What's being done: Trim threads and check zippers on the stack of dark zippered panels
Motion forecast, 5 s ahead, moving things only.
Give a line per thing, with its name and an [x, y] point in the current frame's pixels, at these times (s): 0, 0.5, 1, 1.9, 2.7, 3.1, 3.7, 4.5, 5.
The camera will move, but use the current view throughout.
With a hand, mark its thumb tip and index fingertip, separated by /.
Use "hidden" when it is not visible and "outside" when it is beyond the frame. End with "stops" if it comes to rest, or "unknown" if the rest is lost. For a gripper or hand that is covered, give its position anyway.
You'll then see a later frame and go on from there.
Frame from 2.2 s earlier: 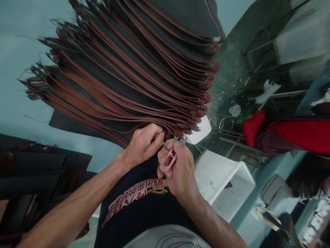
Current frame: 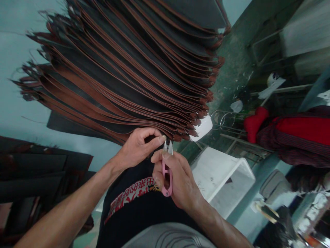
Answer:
pink thread snips: [168, 171] [166, 170] [166, 175] [194, 179] [189, 148] [193, 143] hidden hidden [188, 138]
left hand: [171, 137]/[162, 146] [169, 136]/[162, 146] [166, 140]/[162, 147] [163, 139]/[158, 148] [175, 145]/[170, 147] [178, 139]/[168, 144] [174, 120]/[167, 141] [182, 138]/[166, 143] [176, 136]/[165, 142]
right hand: [161, 149]/[150, 160] [159, 148]/[150, 160] [161, 152]/[156, 163] [193, 159]/[187, 170] [181, 138]/[171, 131] [184, 135]/[175, 130] [169, 152]/[160, 152] [150, 140]/[145, 140] [174, 140]/[177, 143]

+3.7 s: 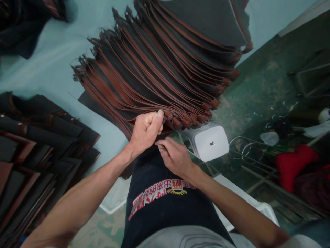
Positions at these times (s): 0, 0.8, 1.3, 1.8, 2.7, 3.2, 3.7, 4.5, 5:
pink thread snips: hidden hidden [180, 136] hidden hidden hidden hidden hidden [158, 133]
left hand: [166, 110]/[159, 133] [168, 128]/[156, 133] [166, 127]/[156, 132] [164, 139]/[159, 143] [122, 134]/[125, 133] [133, 139]/[134, 137] [143, 134]/[140, 145] [132, 138]/[130, 131] [135, 136]/[135, 130]
right hand: [161, 147]/[153, 146] [148, 132]/[144, 132] [166, 133]/[169, 139] [160, 125]/[171, 138] unknown

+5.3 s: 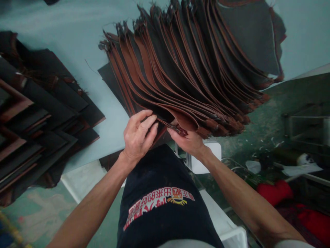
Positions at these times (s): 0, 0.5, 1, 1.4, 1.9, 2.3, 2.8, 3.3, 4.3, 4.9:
pink thread snips: [178, 130] [179, 126] [179, 127] [185, 130] [190, 122] [189, 125] [187, 128] [185, 128] [185, 128] [186, 124]
dark zippered panel with brown backing: [139, 102] [142, 100] [142, 103] [145, 106] [144, 100] [142, 99] [143, 100] [142, 99] [143, 101] [142, 97]
left hand: [154, 125]/[157, 117] [159, 124]/[162, 118] [163, 131]/[164, 133] [179, 141]/[171, 139] [180, 127]/[171, 128] [179, 125]/[175, 124] [177, 132]/[175, 129] [176, 127]/[172, 127] [177, 130]/[170, 131] [185, 126]/[170, 129]
right hand: [167, 131]/[166, 127] [167, 127]/[167, 122] [169, 130]/[167, 125] [168, 143]/[172, 131] [181, 127]/[179, 122] [181, 124]/[176, 121] [178, 127]/[175, 127] [175, 126]/[173, 125] [178, 124]/[176, 124] [178, 123]/[176, 123]

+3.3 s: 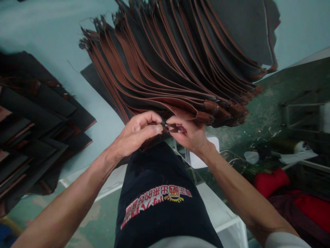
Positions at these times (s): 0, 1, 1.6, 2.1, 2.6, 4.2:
pink thread snips: [176, 128] [176, 127] [176, 124] [176, 122] [178, 126] [178, 122]
dark zippered panel with brown backing: [127, 102] [128, 104] [126, 100] [122, 98] [121, 97] [127, 96]
left hand: [164, 128]/[162, 128] [166, 131]/[160, 133] [172, 128]/[160, 130] [172, 123]/[158, 130] [172, 114]/[158, 131] [180, 115]/[162, 123]
right hand: [165, 127]/[163, 126] [169, 124]/[166, 125] [168, 123]/[166, 124] [166, 122]/[164, 121] [167, 127]/[166, 121] [167, 123]/[159, 109]

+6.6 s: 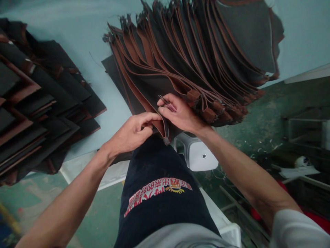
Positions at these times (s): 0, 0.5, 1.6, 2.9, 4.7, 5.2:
pink thread snips: [168, 104] [168, 104] [173, 96] [171, 98] [217, 117] [214, 116]
dark zippered panel with brown backing: [138, 95] [133, 93] [142, 89] [137, 91] hidden hidden
left hand: [153, 129]/[166, 125] [165, 113]/[161, 115] [174, 121]/[169, 129] [169, 128]/[172, 129] unknown
right hand: [155, 109]/[160, 106] [165, 117]/[161, 106] [165, 106]/[163, 98] [163, 106]/[162, 102] [204, 105]/[195, 105] [199, 107]/[194, 108]

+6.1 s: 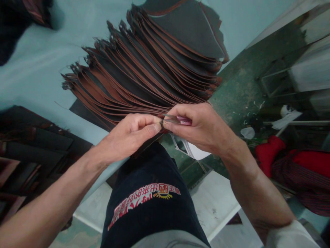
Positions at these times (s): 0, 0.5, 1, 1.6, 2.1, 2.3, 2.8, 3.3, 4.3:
pink thread snips: [178, 121] [179, 123] [175, 124] [173, 127] [173, 129] [174, 129] [172, 132] [171, 131] [176, 131]
right hand: [165, 124]/[165, 126] [166, 127]/[166, 129] [170, 128]/[168, 131] [172, 130]/[167, 131] [172, 131]/[166, 132] [171, 131]/[166, 132] [169, 133]/[163, 135] [171, 134]/[164, 132] [172, 133]/[168, 133]

